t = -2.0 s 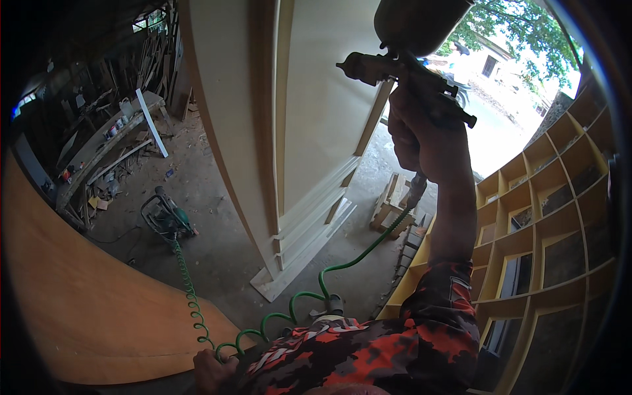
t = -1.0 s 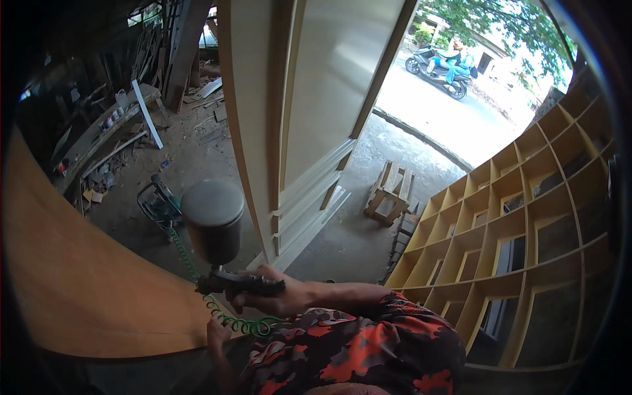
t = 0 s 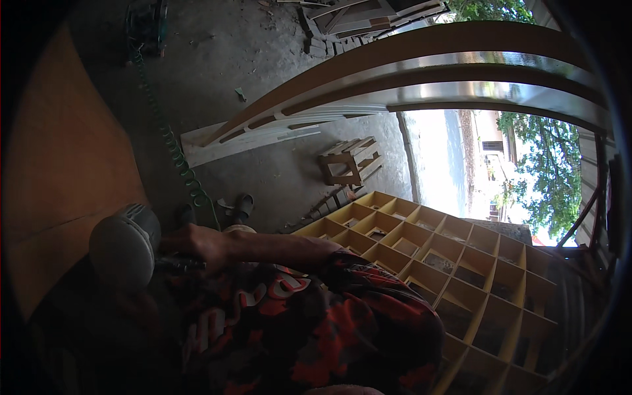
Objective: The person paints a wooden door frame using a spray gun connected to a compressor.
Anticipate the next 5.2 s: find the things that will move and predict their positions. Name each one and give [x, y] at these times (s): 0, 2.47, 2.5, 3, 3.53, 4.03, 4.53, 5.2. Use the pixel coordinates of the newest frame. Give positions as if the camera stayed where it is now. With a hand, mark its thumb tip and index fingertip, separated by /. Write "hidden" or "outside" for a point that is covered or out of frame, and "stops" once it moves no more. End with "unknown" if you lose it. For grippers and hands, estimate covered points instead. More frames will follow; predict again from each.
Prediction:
gravity-feed spray gun with metal cup: [143, 259] [146, 187] [146, 189] [143, 201] [145, 209] [196, 175] [386, 185] [505, 203]
green coiled air hose: [190, 183] [128, 106] [126, 107] [189, 167] [213, 167] [236, 194] [192, 153] [194, 180]
left hand: [128, 284]/[116, 279] [126, 214]/[130, 202] [127, 215]/[129, 202] [121, 233]/[99, 195] [134, 221]/[118, 179] [142, 157]/[125, 131] [204, 180]/[212, 164] [190, 189]/[185, 185]
right hand: [191, 278]/[161, 252] [161, 232]/[157, 219] [161, 232]/[157, 219] [163, 234]/[159, 219] [168, 241]/[166, 225] [213, 247]/[203, 209] [360, 252]/[355, 218] [474, 215]/[465, 206]

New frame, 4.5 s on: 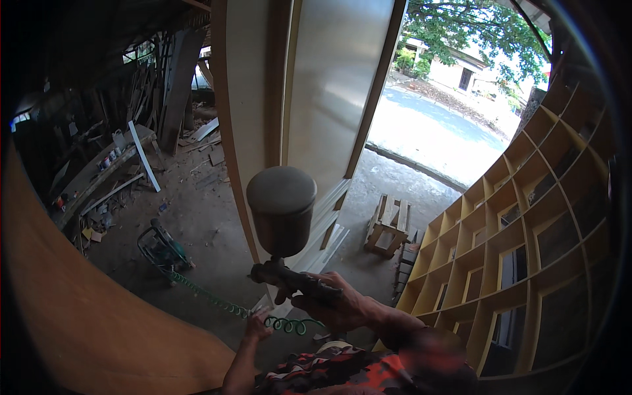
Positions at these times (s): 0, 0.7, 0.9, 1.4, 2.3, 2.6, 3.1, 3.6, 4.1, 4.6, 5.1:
gravity-feed spray gun with metal cup: [279, 263] [373, 173] [354, 158] [343, 132] [375, 82] [397, 80] [411, 76] [422, 76] stops
green coiled air hose: [253, 316] [262, 330] [249, 336] [245, 338] [250, 337] [262, 335] [289, 317] [301, 316] [324, 304] [335, 294] [330, 295]
left hand: [274, 328]/[272, 314] [263, 337]/[260, 337] [257, 338]/[251, 339] [256, 340]/[247, 344] [264, 339]/[253, 344] [276, 340]/[266, 342] [304, 335]/[289, 327] [313, 326]/[295, 329] [333, 313]/[318, 317] [345, 306]/[331, 310] [341, 310]/[328, 312]
right hand: [296, 302]/[284, 288] [354, 214]/[346, 216] [347, 195]/[336, 192] [334, 178]/[321, 162] [369, 102]/[368, 133] [390, 95]/[389, 115] [406, 84]/[407, 104] [415, 83]/[416, 96] [421, 82]/[421, 92] stops

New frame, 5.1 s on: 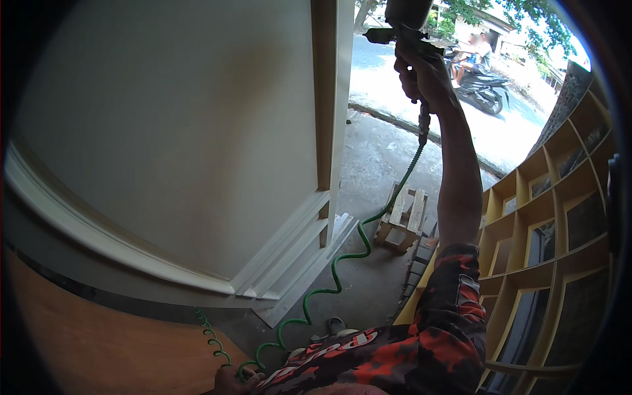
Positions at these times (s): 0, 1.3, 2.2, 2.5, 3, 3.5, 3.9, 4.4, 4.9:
gravity-feed spray gun with metal cup: [405, 35] [106, 192] [70, 340] [82, 313] [219, 158] [361, 70] [397, 53] [412, 53] [344, 77]
green coiled air hose: [259, 359] [203, 388] [193, 388] [197, 388] [211, 381] [232, 371] [257, 360] [264, 353] [241, 368]
left hand: [262, 378]/[254, 375] outside outside/[198, 394] outside/[201, 394] [218, 393]/[215, 388] [241, 384]/[237, 382] [262, 374]/[257, 374] [272, 370]/[268, 373] [252, 383]/[246, 383]
right hand: [401, 45]/[404, 67] [126, 235]/[156, 252] [93, 368]/[81, 350] [103, 338]/[110, 330] [219, 204]/[234, 232] [342, 105]/[346, 135] [385, 75]/[384, 94] [398, 64]/[398, 80] [338, 104]/[338, 123]

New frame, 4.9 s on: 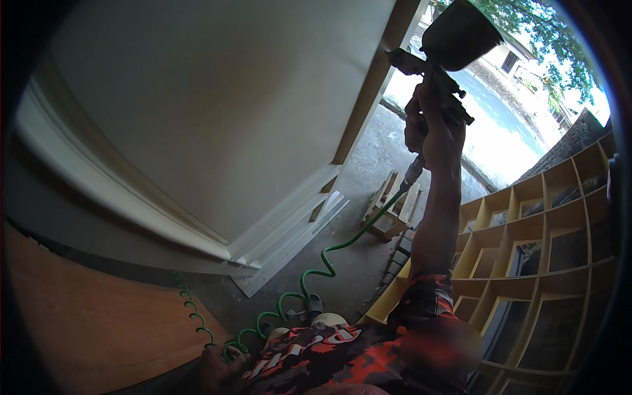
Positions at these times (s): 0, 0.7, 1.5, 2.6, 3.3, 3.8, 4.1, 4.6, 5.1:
gravity-feed spray gun with metal cup: [434, 67] [216, 170] [68, 276] [468, 52] [478, 48] [476, 42] [468, 37] [438, 20] outside
green coiled air hose: [240, 343] [200, 366] [190, 363] [230, 338] [259, 326] [257, 329] [238, 332] [210, 345] [192, 354]
left hand: [252, 360]/[244, 359] [209, 381]/[203, 378] [200, 375]/[194, 372] [236, 359]/[235, 356] [266, 352]/[253, 354] [265, 350]/[249, 353] [246, 353]/[232, 354] [220, 365]/[210, 364] [199, 370]/[192, 367]
right hand: [422, 88]/[414, 105] [217, 241]/[209, 239] [107, 327]/[105, 308] [449, 67]/[446, 92] [468, 51]/[462, 67] [466, 47]/[459, 64] [456, 47]/[449, 65] [423, 41]/[416, 73] [335, 72]/[338, 140]

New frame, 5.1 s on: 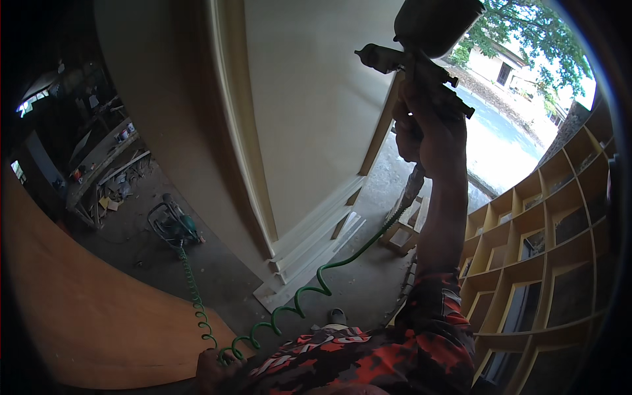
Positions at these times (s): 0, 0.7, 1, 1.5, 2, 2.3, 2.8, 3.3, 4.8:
gravity-feed spray gun with metal cup: [417, 57] [256, 114] [151, 197] [342, 69] [421, 55] [438, 57] [461, 61] [465, 61] [452, 51]
green coiled air hose: [235, 348] [210, 361] [208, 363] [216, 358] [238, 346] [254, 337] [276, 325] [293, 317] [269, 332]
left hand: [243, 364]/[234, 362] [219, 374]/[210, 373] [218, 377]/[208, 375] [227, 372]/[218, 372] [254, 360]/[244, 361] [270, 351]/[259, 352] [288, 340]/[279, 342] [304, 333]/[294, 337] [281, 345]/[272, 349]
right hand: [405, 86]/[406, 113] [236, 190]/[245, 189] [153, 265]/[168, 253] [312, 118]/[311, 140] [405, 73]/[412, 104] [426, 70]/[433, 100] [450, 68]/[451, 91] [457, 64]/[454, 81] [442, 61]/[441, 81]

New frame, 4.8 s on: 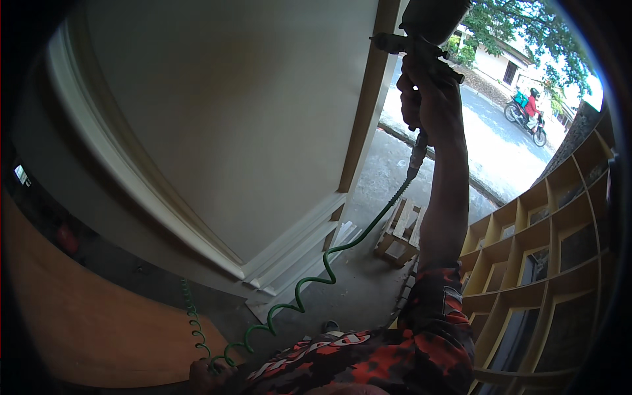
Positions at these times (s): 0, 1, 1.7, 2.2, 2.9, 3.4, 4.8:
gravity-feed spray gun with metal cup: [420, 43] [132, 117] [40, 268] [136, 127] [378, 40] [434, 43] [452, 40]
green coiled air hose: [227, 355] [187, 373] [179, 373] [184, 371] [207, 357] [228, 346] [244, 342]
left hand: [236, 368]/[230, 370] [192, 388]/[189, 388] [187, 389]/[180, 387] [193, 387]/[187, 385] [215, 373]/[210, 372] [234, 364]/[227, 366] [248, 366]/[235, 368]
right hand: [405, 60]/[406, 87] [144, 166]/[164, 196] [59, 304]/[51, 275] [137, 173]/[144, 182] [361, 65]/[372, 108] [418, 55]/[418, 82] [441, 45]/[442, 65]

